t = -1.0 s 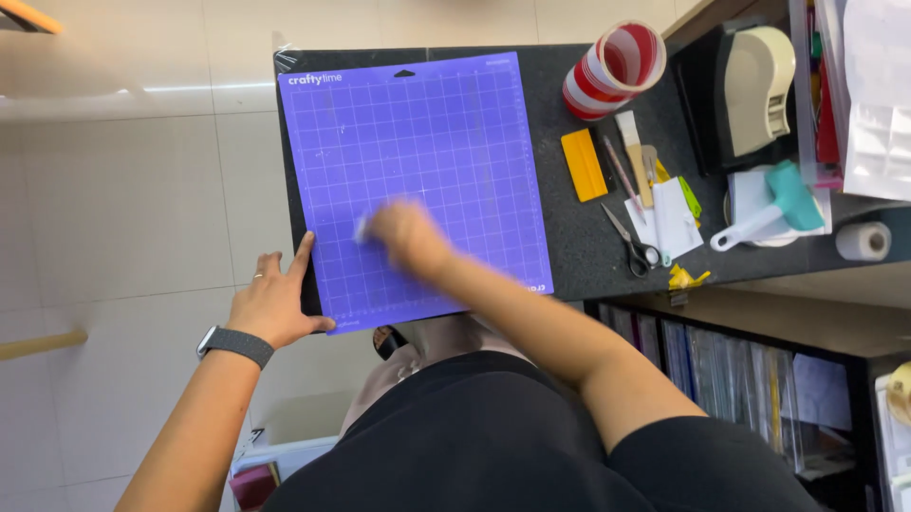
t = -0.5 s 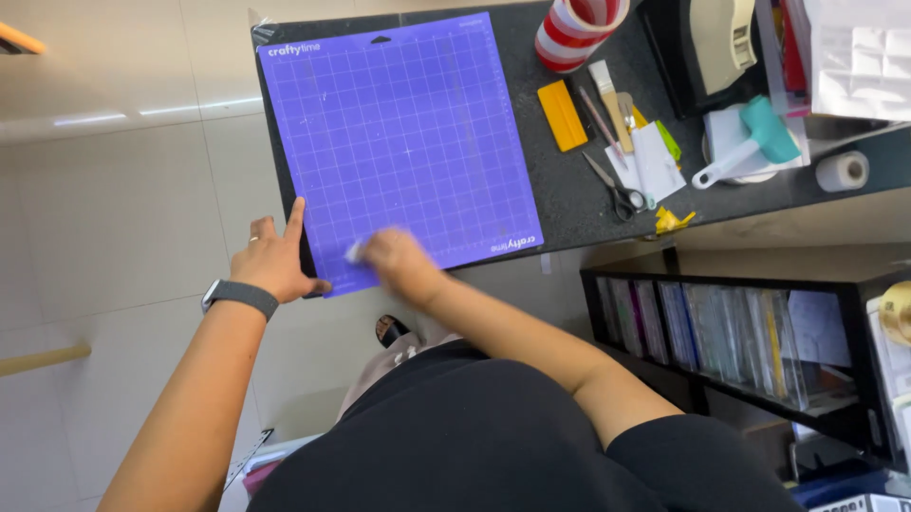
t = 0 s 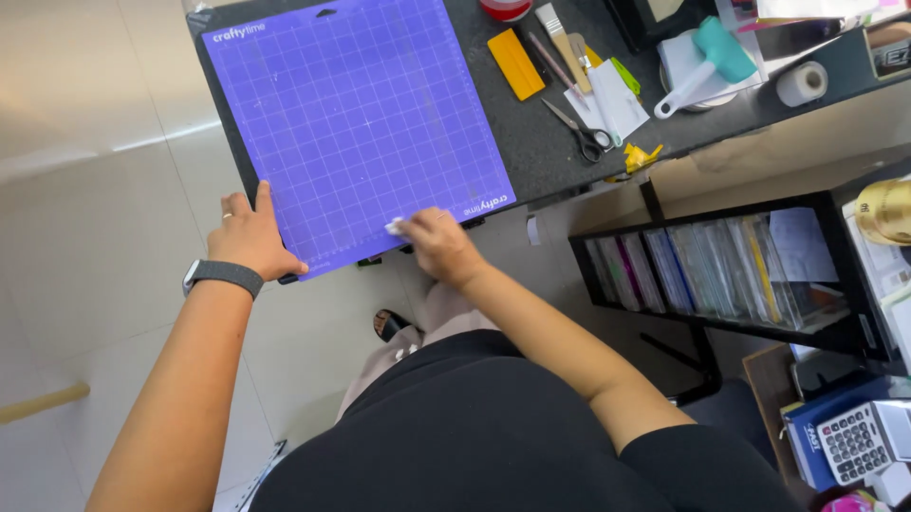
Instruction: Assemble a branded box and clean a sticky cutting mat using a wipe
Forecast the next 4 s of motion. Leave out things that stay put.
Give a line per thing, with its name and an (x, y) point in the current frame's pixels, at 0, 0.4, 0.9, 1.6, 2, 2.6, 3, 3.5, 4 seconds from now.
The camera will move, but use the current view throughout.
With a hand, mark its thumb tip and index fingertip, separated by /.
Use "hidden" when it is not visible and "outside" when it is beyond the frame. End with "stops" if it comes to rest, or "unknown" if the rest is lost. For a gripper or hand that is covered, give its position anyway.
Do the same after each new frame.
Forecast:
crumpled white wipe: (396, 226) (440, 176) (532, 123) (546, 132) stops
metal craft spatula with white handle: (595, 88) (595, 88) (595, 88) (624, 60) (528, 217) (495, 164) (492, 148) (492, 135) (485, 124)
left hand: (310, 271)/(261, 187) (305, 275)/(261, 186) (315, 263)/(270, 182) (431, 179)/(398, 80) (425, 181)/(393, 82) stops
right hand: (421, 223)/(408, 221) (454, 179)/(449, 177) (538, 128)/(533, 123) (626, 93)/(621, 52) (528, 222)/(504, 195) (496, 180)/(478, 144) (493, 159)/(476, 131) (497, 146)/(478, 119) (485, 124)/(467, 99)

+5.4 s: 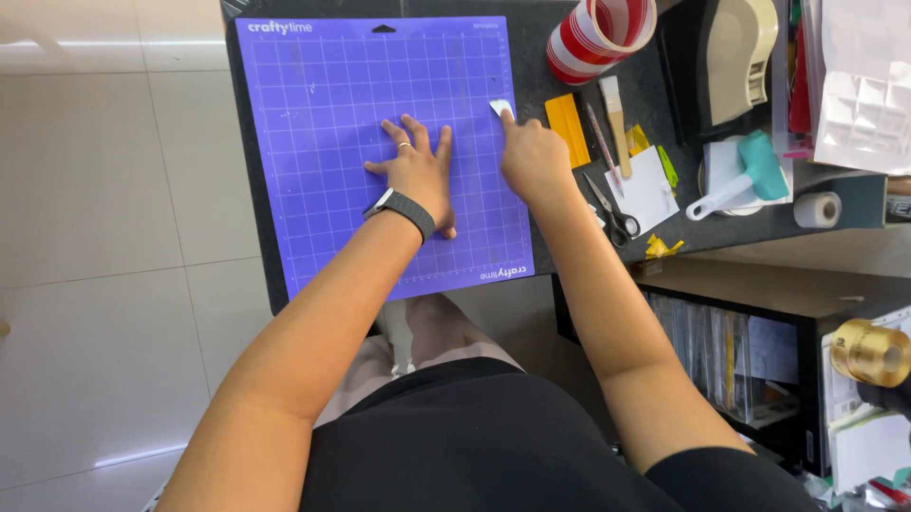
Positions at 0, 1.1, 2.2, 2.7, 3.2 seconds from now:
metal craft spatula with white handle: (521, 139) (538, 67) (592, 277) (537, 297) (525, 288)
right hand: (513, 136)/(504, 106) (527, 89)/(538, 32) (587, 289)/(568, 260) (530, 305)/(510, 267) (520, 301)/(500, 258)

